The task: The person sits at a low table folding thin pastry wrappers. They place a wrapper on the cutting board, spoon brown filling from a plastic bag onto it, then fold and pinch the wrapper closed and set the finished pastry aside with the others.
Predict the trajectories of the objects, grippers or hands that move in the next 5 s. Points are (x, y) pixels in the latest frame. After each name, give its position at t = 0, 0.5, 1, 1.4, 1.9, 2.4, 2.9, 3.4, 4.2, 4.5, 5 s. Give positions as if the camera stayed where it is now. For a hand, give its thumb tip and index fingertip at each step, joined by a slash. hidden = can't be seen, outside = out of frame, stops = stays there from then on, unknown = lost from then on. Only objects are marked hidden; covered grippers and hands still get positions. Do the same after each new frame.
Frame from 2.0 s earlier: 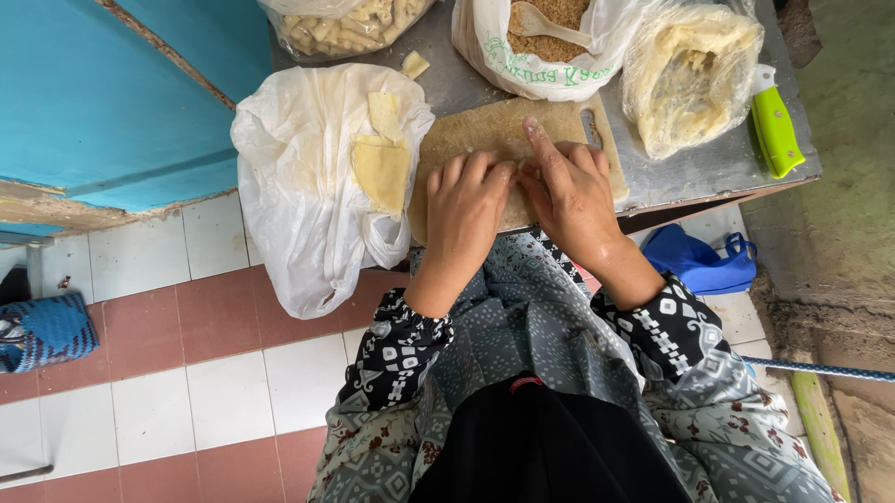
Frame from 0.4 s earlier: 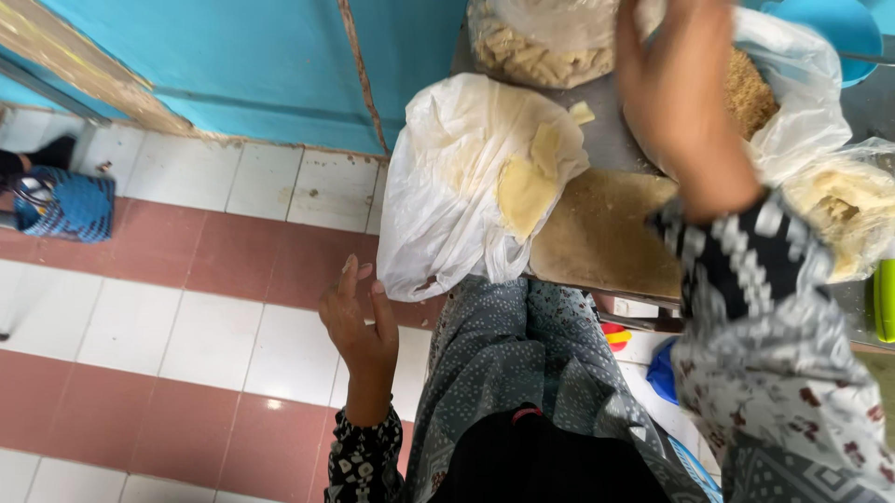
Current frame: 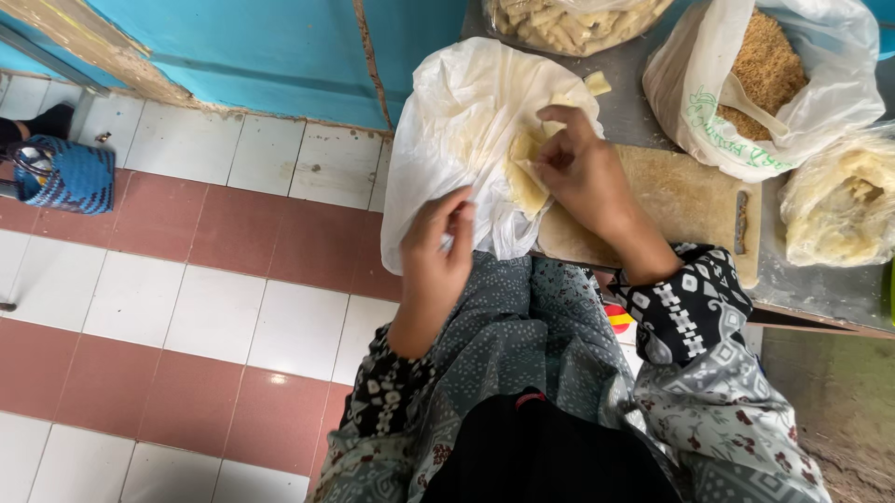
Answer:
pale plastic spoon: (745, 103) (745, 103) (745, 103) (745, 103) (745, 103) (745, 103) (745, 103) (745, 103) (738, 100) (750, 78) (760, 86)
thin pale pastry wrapper: (529, 173) (568, 171) (616, 214) (633, 238) (665, 227) (638, 242) (634, 238) (639, 238) (636, 239) (626, 240) (615, 237)
left hand: (471, 211)/(466, 191) (541, 155)/(538, 132) (593, 217)/(611, 210) (620, 234)/(626, 222) (661, 223)/(678, 196) (621, 227)/(627, 189) (613, 233)/(603, 216) (617, 234)/(607, 215) (617, 228)/(617, 206) (603, 232)/(608, 210) (591, 226)/(595, 204)
right hand: (539, 167)/(544, 117) (595, 169)/(617, 127) (630, 256)/(647, 227) (670, 249)/(729, 216) (844, 217)/(850, 181) (821, 197)/(808, 179) (674, 246)/(666, 232) (646, 265)/(658, 208) (743, 127)/(763, 108) (763, 68)/(761, 59) (806, 75)/(786, 68)

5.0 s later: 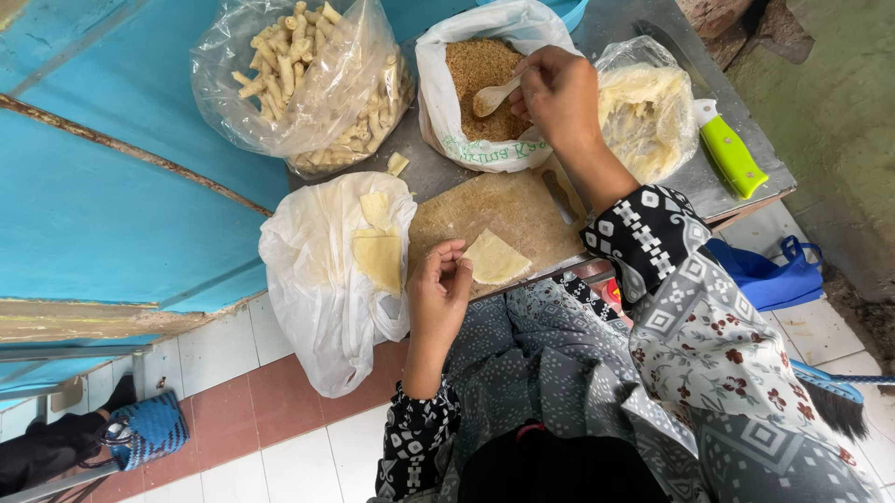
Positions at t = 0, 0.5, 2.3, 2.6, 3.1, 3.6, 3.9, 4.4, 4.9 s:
pale plastic spoon: (496, 95) (515, 206) (523, 109) (492, 112) stops
left hand: (468, 263)/(460, 244) (475, 265)/(462, 247) (489, 267)/(476, 248) (492, 270)/(486, 263) (492, 266)/(488, 261) (490, 267)/(480, 252) (490, 269)/(490, 261) (498, 296)/(487, 270) (500, 263)/(490, 261)
right hand: (528, 63)/(513, 66) (576, 174)/(560, 176) (543, 85)/(539, 66) (525, 257)/(538, 247) (516, 251)/(516, 233) (510, 263)/(507, 244) (519, 279)/(506, 264) (517, 275)/(510, 266) (513, 266)/(519, 263)

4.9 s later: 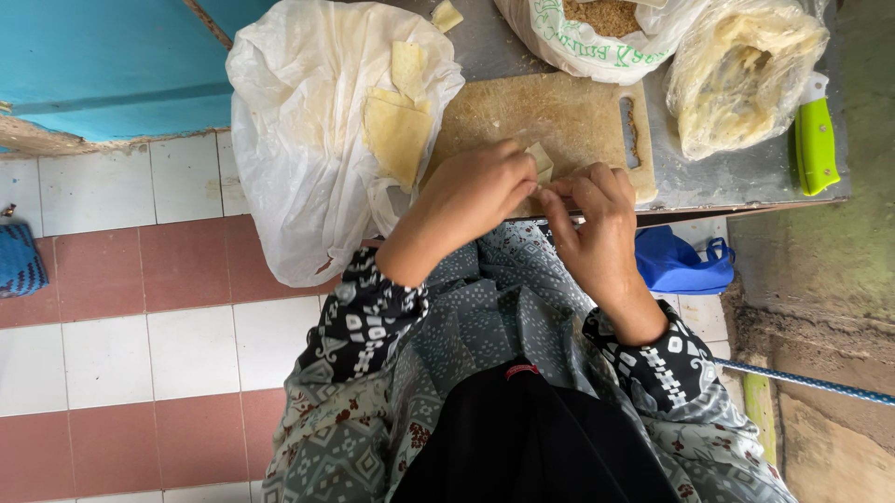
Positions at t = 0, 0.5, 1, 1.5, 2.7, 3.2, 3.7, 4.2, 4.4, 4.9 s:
thin pale pastry wrapper: (541, 168) (533, 174) (535, 163) (531, 162) (538, 142) (468, 131) hidden hidden hidden hidden
thin pale pastry wrapper: hidden hidden hidden hidden hidden hidden hidden (391, 135) (407, 150) (499, 87)
left hand: (532, 187)/(521, 181) (522, 199)/(516, 183) (523, 167)/(515, 161) (522, 182)/(515, 172) (442, 167)/(426, 91) (364, 175)/(338, 129) (373, 183)/(362, 162) (359, 174)/(352, 156) (381, 161)/(381, 156) (407, 137)/(399, 131)
right hand: (545, 195)/(555, 193) (536, 206)/(543, 189) (546, 188)/(542, 172) (535, 188)/(538, 175) (576, 156)/(565, 95) (492, 130)/(498, 118) (412, 38)/(401, 22) (418, 172)/(414, 154) (425, 134)/(424, 128) (528, 81)/(525, 77)

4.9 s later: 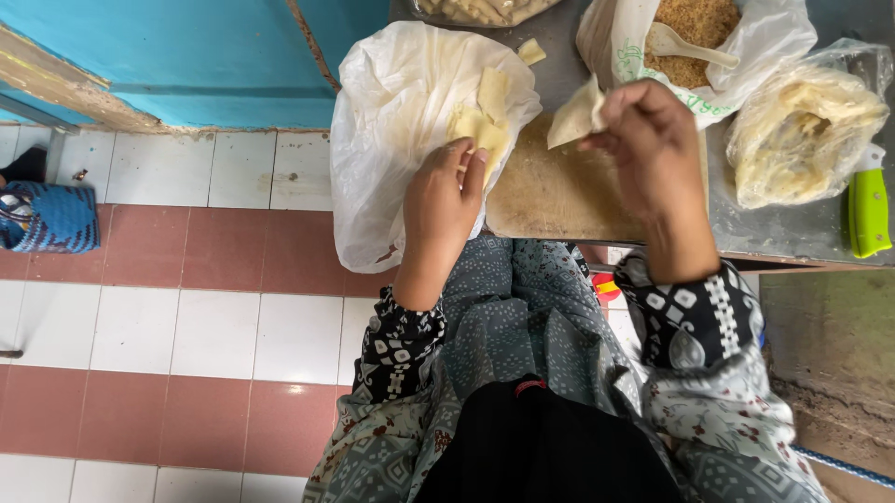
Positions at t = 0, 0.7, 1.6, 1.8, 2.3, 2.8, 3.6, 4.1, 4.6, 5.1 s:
pale plastic spoon: (685, 47) (685, 47) (685, 47) (685, 47) (685, 47) (685, 47) (673, 34) (705, 56) (711, 61) (719, 64)
thin pale pastry wrapper: (576, 117) (584, 208) (599, 190) (589, 193) (593, 192) (597, 191) (600, 190) (592, 189) stops
left hand: (482, 150)/(474, 145) (567, 200)/(560, 190) (569, 190)/(567, 146) (563, 192)/(554, 150) (568, 192)/(556, 187) (566, 183)/(559, 174) (575, 185)/(567, 173) (561, 181)/(560, 159) stops
right hand: (604, 115)/(602, 111) (793, 193)/(786, 166) (695, 193)/(663, 178) (629, 182)/(599, 165) (629, 195)/(606, 164) (753, 83)/(742, 61) outside/(690, 3) (778, 43)/(756, 50) (774, 42)/(754, 48) (786, 46)/(764, 54)

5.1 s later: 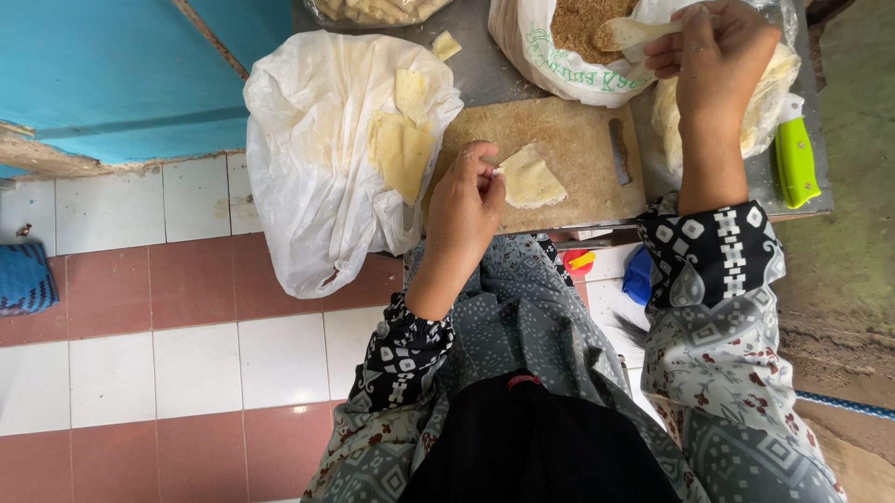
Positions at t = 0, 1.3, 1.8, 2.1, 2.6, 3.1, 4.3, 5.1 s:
pale plastic spoon: (632, 34) (542, 180) (596, 123) hidden hidden hidden hidden hidden
left hand: (501, 176)/(491, 148) (498, 178)/(485, 144) (503, 178)/(491, 142) (514, 184)/(503, 136) (510, 188)/(508, 174) (516, 190)/(518, 183) (512, 206)/(514, 185) (526, 176)/(517, 165)
right hand: (696, 6)/(676, 17) (588, 195)/(589, 190) (635, 146)/(631, 148) unknown

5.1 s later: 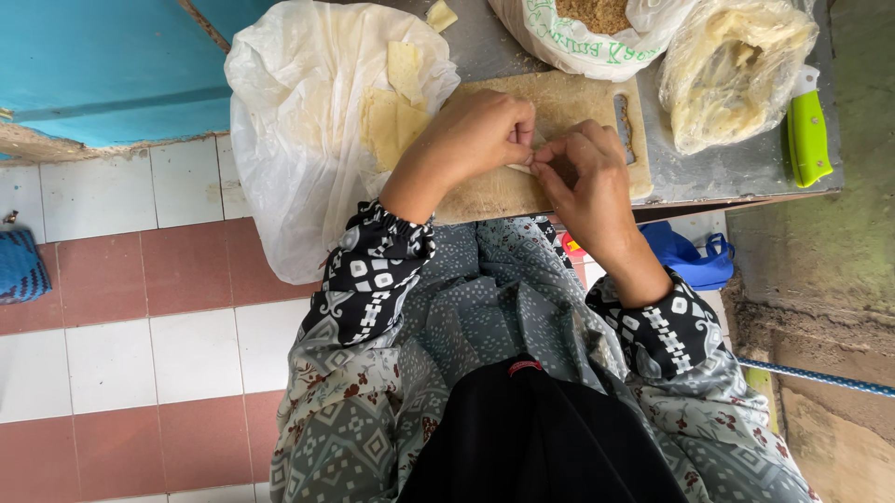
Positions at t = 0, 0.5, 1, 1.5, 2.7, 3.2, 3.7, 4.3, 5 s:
thin pale pastry wrapper: (530, 156) (527, 150) (535, 143) (535, 144) (525, 138) (529, 145) (541, 141) (535, 122) hidden
left hand: (526, 155)/(516, 144) (516, 174)/(518, 160) (519, 161)/(511, 152) (522, 147)/(518, 140) (505, 151)/(510, 105) (513, 146)/(539, 94) (506, 154)/(536, 94) (444, 94)/(408, 23) (397, 159)/(357, 119)
right hand: (537, 167)/(545, 159) (531, 181)/(534, 161) (537, 175)/(547, 157) (544, 157)/(554, 140) (533, 154)/(539, 136) (536, 154)/(542, 127) (549, 160)/(552, 111) (560, 132)/(593, 50) unknown

